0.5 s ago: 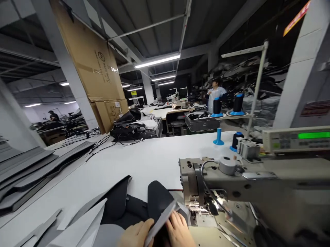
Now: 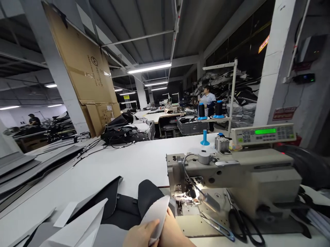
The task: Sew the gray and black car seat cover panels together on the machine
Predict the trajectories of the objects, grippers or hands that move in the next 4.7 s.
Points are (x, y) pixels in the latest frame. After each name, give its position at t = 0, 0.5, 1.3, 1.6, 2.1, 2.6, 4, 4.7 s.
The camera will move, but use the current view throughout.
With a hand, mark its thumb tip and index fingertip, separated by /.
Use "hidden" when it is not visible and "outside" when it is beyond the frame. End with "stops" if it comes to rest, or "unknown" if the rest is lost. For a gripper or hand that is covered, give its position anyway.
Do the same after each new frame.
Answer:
gray and black car seat cover panels: (121, 215) (122, 212) outside outside outside outside outside outside

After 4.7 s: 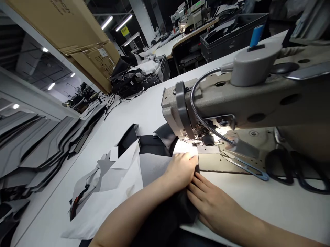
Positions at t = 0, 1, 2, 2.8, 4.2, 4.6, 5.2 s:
gray and black car seat cover panels: (142, 182) (143, 180) (143, 175) (143, 167) (131, 173) (142, 164) (142, 196)
left hand: (190, 164)/(194, 165) (194, 182)/(195, 176) (191, 175)/(193, 170) (191, 157)/(192, 157) (157, 181)/(161, 156) (158, 190)/(169, 163) (169, 165)/(180, 150)
right hand: (191, 210)/(184, 191) (199, 196)/(190, 185) (186, 171)/(190, 169) (191, 176)/(187, 164) unknown

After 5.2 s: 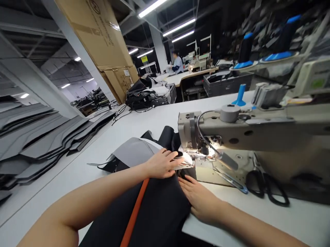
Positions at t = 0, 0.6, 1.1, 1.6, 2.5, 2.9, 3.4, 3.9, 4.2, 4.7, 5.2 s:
gray and black car seat cover panels: (147, 192) (148, 203) (144, 204) (141, 204) (146, 195) (148, 192) (150, 173) (144, 173) (144, 173) (149, 195) (149, 190)
left hand: (173, 170)/(183, 159) (175, 169)/(178, 170) unknown
right hand: (187, 206)/(171, 190) (188, 207)/(178, 186) unknown

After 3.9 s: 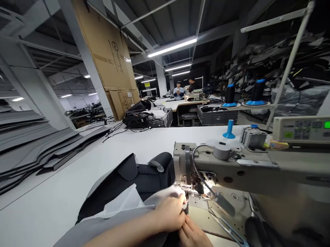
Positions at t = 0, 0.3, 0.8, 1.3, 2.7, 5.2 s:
gray and black car seat cover panels: (131, 209) (131, 209) (133, 245) (134, 237) (127, 212) (142, 216)
left hand: (181, 214)/(185, 204) (181, 214)/(186, 204) (183, 220)/(190, 202) (184, 213)/(191, 202) (183, 214)/(183, 211) (156, 183)/(158, 182)
right hand: (182, 229)/(175, 223) (181, 228)/(175, 225) (188, 241)/(176, 225) (187, 245)/(177, 224) (181, 233)/(176, 220) unknown

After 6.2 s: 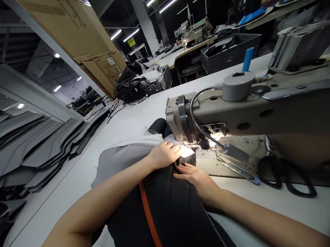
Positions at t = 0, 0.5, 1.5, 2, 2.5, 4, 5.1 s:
gray and black car seat cover panels: (155, 189) (155, 200) (157, 199) (157, 195) (157, 197) (163, 193) (169, 193)
left hand: (178, 154)/(180, 152) (188, 168)/(188, 167) (192, 162)/(192, 163) (178, 175)/(185, 152) (181, 174)/(187, 163) (192, 168)/(193, 153) (190, 168)/(193, 152)
right hand: (182, 186)/(173, 175) (193, 189)/(183, 177) (198, 186)/(186, 173) (196, 180)/(188, 185) (183, 180)/(178, 183) (206, 180)/(194, 178) (214, 171)/(196, 167)

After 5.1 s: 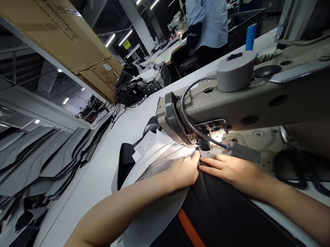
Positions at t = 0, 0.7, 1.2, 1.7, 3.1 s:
gray and black car seat cover panels: (173, 199) (175, 198) (166, 195) (168, 195) (151, 182)
left hand: (194, 170)/(196, 151) (193, 168)/(197, 152) (175, 170)/(191, 155) (190, 173)/(197, 152) unknown
right hand: (221, 171)/(201, 168) (219, 173)/(201, 168) (197, 205)/(180, 199) (216, 200)/(194, 197) (168, 181)/(159, 177)

